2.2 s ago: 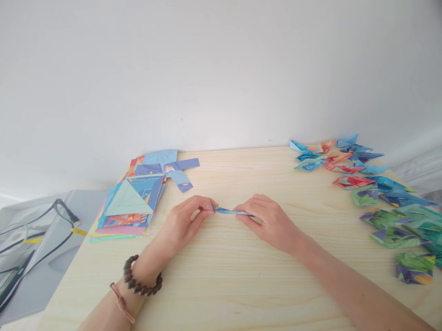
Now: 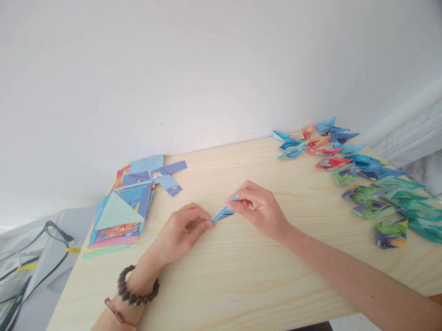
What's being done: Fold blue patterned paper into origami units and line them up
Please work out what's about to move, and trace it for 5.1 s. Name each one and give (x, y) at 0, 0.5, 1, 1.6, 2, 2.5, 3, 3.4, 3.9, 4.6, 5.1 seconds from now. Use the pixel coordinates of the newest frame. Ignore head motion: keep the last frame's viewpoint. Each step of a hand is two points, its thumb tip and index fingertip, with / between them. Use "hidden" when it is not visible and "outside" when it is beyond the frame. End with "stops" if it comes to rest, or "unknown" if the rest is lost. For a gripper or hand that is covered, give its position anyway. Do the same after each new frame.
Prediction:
blue and mint patterned origami paper: (225, 212) (233, 241) (238, 219) (239, 211) (240, 212) (239, 215) (242, 213) (243, 213) (246, 216) (242, 210) (228, 205)
left hand: (209, 224)/(211, 225) (222, 209)/(227, 214) (221, 211)/(222, 209) (213, 215)/(217, 209) (214, 216)/(218, 208) (218, 216)/(221, 213) (214, 215)/(221, 213) (219, 216)/(223, 210) (217, 220)/(227, 212) (210, 214)/(218, 211) (207, 212)/(205, 215)
right hand: (230, 206)/(228, 206) (224, 227)/(236, 232) (230, 218)/(229, 215) (233, 215)/(229, 213) (235, 215)/(229, 214) (235, 218)/(229, 216) (232, 218)/(229, 217) (232, 218)/(228, 217) (233, 219)/(232, 220) (244, 189)/(227, 198) (240, 197)/(238, 195)

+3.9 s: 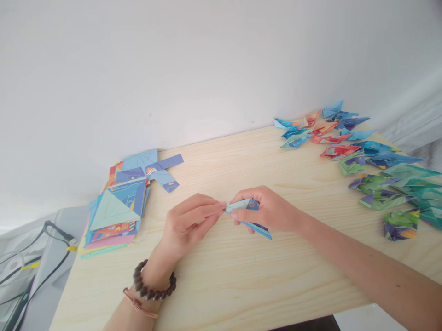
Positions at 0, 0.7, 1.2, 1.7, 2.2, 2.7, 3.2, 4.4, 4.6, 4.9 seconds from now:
blue and mint patterned origami paper: (247, 211) (243, 205) (227, 200) (227, 211) (233, 229) (233, 238) (227, 220) (222, 208) stops
left hand: (216, 217)/(227, 208) (208, 211)/(217, 207) (206, 208)/(204, 211) (216, 213)/(217, 223) (230, 224)/(247, 227) (229, 241)/(249, 228) (228, 221)/(244, 211) (222, 206)/(227, 199) (221, 206)/(226, 197) (215, 205)/(221, 195)
right hand: (233, 216)/(232, 216) (244, 183)/(227, 193) (240, 192)/(238, 189) (237, 198)/(236, 205) (234, 203)/(238, 210) (231, 209)/(236, 217) (229, 205)/(229, 210) (236, 211)/(226, 190) (234, 211)/(225, 193) (236, 212)/(226, 196)

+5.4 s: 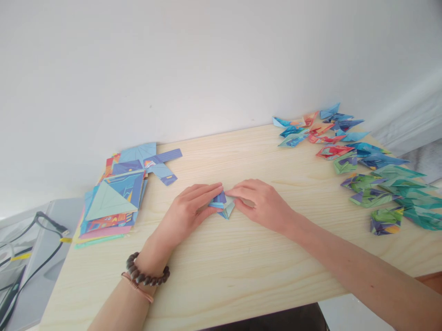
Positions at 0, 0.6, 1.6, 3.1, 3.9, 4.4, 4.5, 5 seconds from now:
left hand: (217, 209)/(226, 189) (215, 216)/(225, 195) (215, 213)/(223, 197) (225, 222)/(219, 194) (227, 216)/(225, 190) (225, 218)/(227, 193) (221, 217)/(228, 201) (218, 211)/(226, 200)
right hand: (238, 200)/(227, 197) (240, 205)/(227, 202) (238, 209)/(227, 206) (240, 225)/(226, 207) (240, 217)/(229, 208) (236, 215)/(227, 200) (237, 214)/(228, 200) (237, 208)/(231, 205)

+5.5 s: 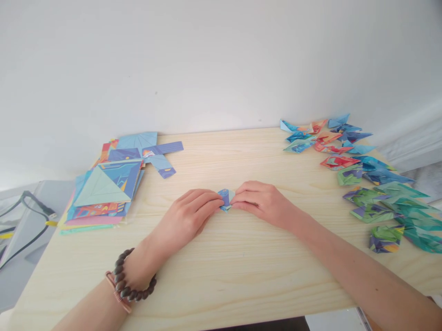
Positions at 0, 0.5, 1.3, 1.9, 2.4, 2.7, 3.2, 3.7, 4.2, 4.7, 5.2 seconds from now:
left hand: (214, 213)/(223, 203) (216, 213)/(224, 205) (220, 209)/(226, 199) (218, 206)/(228, 197) (217, 202)/(220, 199) (217, 197)/(214, 198) (219, 199)/(214, 201) (219, 200)/(210, 198) (217, 201)/(227, 195) (213, 202)/(226, 194) (220, 210)/(226, 195)
right hand: (236, 207)/(231, 206) (234, 208)/(231, 207) (237, 206)/(234, 204) (237, 202)/(232, 202) (237, 195)/(238, 197) (237, 194)/(240, 197) (239, 194)/(242, 198) (237, 195)/(247, 195) (239, 194)/(242, 191) (240, 194)/(241, 193) (244, 197)/(234, 195)

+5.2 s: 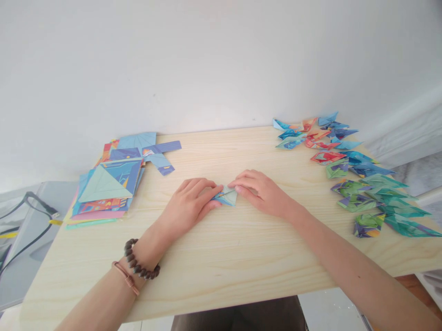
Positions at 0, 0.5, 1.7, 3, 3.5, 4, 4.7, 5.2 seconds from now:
blue and mint patterned origami paper: (226, 196) (222, 195) (224, 208) (225, 212) (224, 209) (223, 210) (227, 215) (227, 217)
left hand: (217, 203)/(222, 190) (216, 196)/(215, 192) (218, 205)/(220, 201) (217, 208)/(219, 206) (222, 206)/(213, 208) (218, 217)/(225, 202) (214, 219)/(228, 214) (215, 222)/(227, 216)
right hand: (239, 191)/(230, 189) (230, 197)/(230, 194) (235, 209)/(232, 206) (234, 209)/(233, 207) (232, 206)/(235, 207) (232, 209)/(234, 207) (242, 211)/(234, 213) (243, 216)/(233, 216)

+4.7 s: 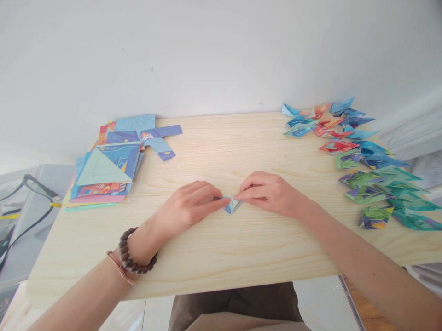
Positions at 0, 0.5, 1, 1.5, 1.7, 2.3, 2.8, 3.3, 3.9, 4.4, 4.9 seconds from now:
blue and mint patterned origami paper: (230, 202) (230, 204) (230, 203) (227, 201) (225, 203) (227, 203) (225, 199) (226, 180) (225, 184) (224, 177) (227, 178)
left hand: (216, 206)/(231, 202) (217, 209)/(230, 203) (206, 221)/(228, 211) (202, 225)/(230, 213) (202, 228)/(230, 213) (202, 227)/(229, 212) (216, 206)/(222, 193) (218, 185)/(219, 184) (226, 192)/(223, 174) (220, 182)/(223, 171) (220, 181)/(222, 167)
right hand: (245, 199)/(236, 200) (246, 204)/(236, 204) (252, 218)/(237, 207) (248, 213)/(234, 200) (243, 210)/(229, 197) (252, 217)/(238, 203) (236, 201)/(229, 194) (231, 185)/(236, 192) (232, 184)/(238, 192) (230, 183)/(230, 186) (230, 186)/(222, 185)

